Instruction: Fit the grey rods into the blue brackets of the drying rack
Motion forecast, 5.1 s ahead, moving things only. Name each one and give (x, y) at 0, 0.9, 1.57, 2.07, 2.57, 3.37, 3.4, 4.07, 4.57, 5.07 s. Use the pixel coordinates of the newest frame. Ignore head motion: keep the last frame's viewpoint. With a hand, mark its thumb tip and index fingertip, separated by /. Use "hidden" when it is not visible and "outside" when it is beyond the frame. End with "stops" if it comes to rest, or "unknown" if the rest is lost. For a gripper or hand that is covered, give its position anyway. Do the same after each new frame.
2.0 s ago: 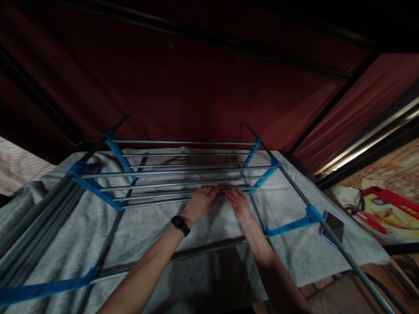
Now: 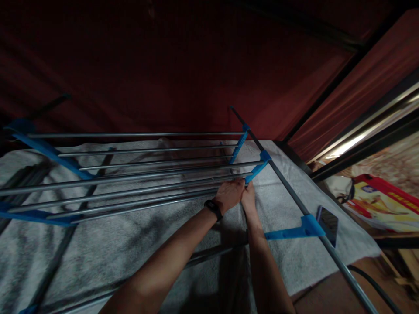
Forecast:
drying rack with blue brackets: (167, 195) (166, 196) (165, 196) (162, 198) (161, 203) (154, 206) stops
grey metal rod: (141, 176) (141, 176) (141, 176) (141, 176) (131, 186) (128, 179) (128, 179) (126, 182) (115, 182) (107, 180)
grey metal rod: (164, 201) (162, 202) (162, 203) (159, 205) (153, 217) stops
left hand: (241, 188)/(243, 187) (239, 187)/(245, 183) (241, 187)/(243, 184) (229, 196)/(240, 187) (201, 196)/(214, 182) (218, 177)/(227, 169) (219, 176)/(228, 169) (220, 174)/(230, 165) (223, 174)/(232, 167) (225, 173)/(232, 168)
right hand: (241, 184)/(240, 181) (241, 185)/(238, 181) (241, 186)/(240, 181) (240, 184)/(239, 181) (246, 188)/(251, 179) (252, 178)/(260, 164) (252, 177)/(261, 163) (249, 177)/(261, 161) stops

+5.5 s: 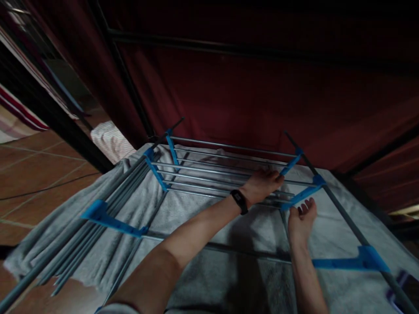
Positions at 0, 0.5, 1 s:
grey metal rod: (229, 173) (231, 173) (238, 175)
left hand: (274, 185)/(282, 180) (257, 174)/(264, 159) (165, 134)/(167, 137)
right hand: (291, 206)/(309, 198) (261, 195)/(265, 187) (231, 184)/(234, 180)

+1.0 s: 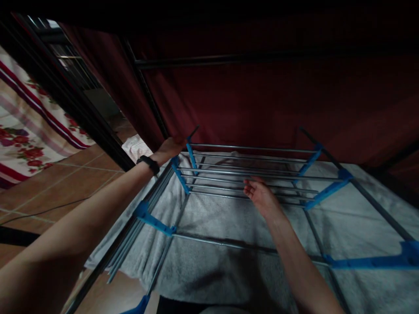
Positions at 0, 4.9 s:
left hand: (187, 141)/(188, 144) (191, 157)/(187, 163)
right hand: (251, 182)/(252, 179) (231, 173)/(231, 175)

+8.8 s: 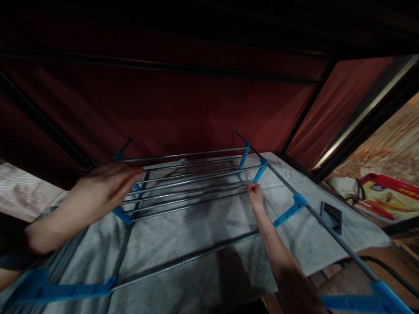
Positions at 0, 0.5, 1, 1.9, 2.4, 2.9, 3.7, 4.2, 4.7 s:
grey metal rod: (193, 205) (193, 205) (193, 205) (193, 205) (193, 205) (193, 205) (199, 206) (201, 222) (198, 224)
left hand: (140, 185)/(144, 179) (227, 191)/(232, 184) unknown

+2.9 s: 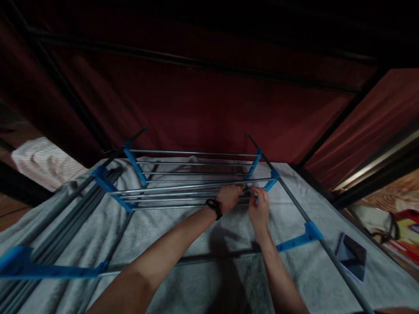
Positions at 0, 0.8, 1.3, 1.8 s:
grey metal rod: (193, 206) (199, 208) (199, 225) (195, 227)
left hand: (238, 193)/(245, 191) (235, 207)/(241, 204) (227, 231)/(235, 227) (187, 203)/(189, 200)
right hand: (252, 198)/(249, 189) (244, 193)/(247, 186) (237, 192)/(238, 188) (229, 185)/(232, 184)

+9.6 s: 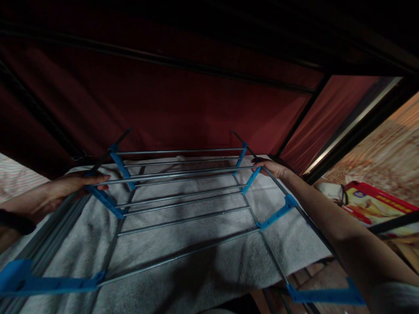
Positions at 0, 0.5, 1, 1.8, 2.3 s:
grey metal rod: (180, 175) (180, 175) (180, 175) (195, 177) (192, 175)
left hand: (116, 177)/(110, 179) (113, 173)/(110, 178) (108, 165)/(109, 173) unknown
right hand: (252, 168)/(252, 161) (252, 161)/(254, 161) (253, 158)/(253, 161) (255, 161)/(252, 163) (254, 157)/(251, 163)

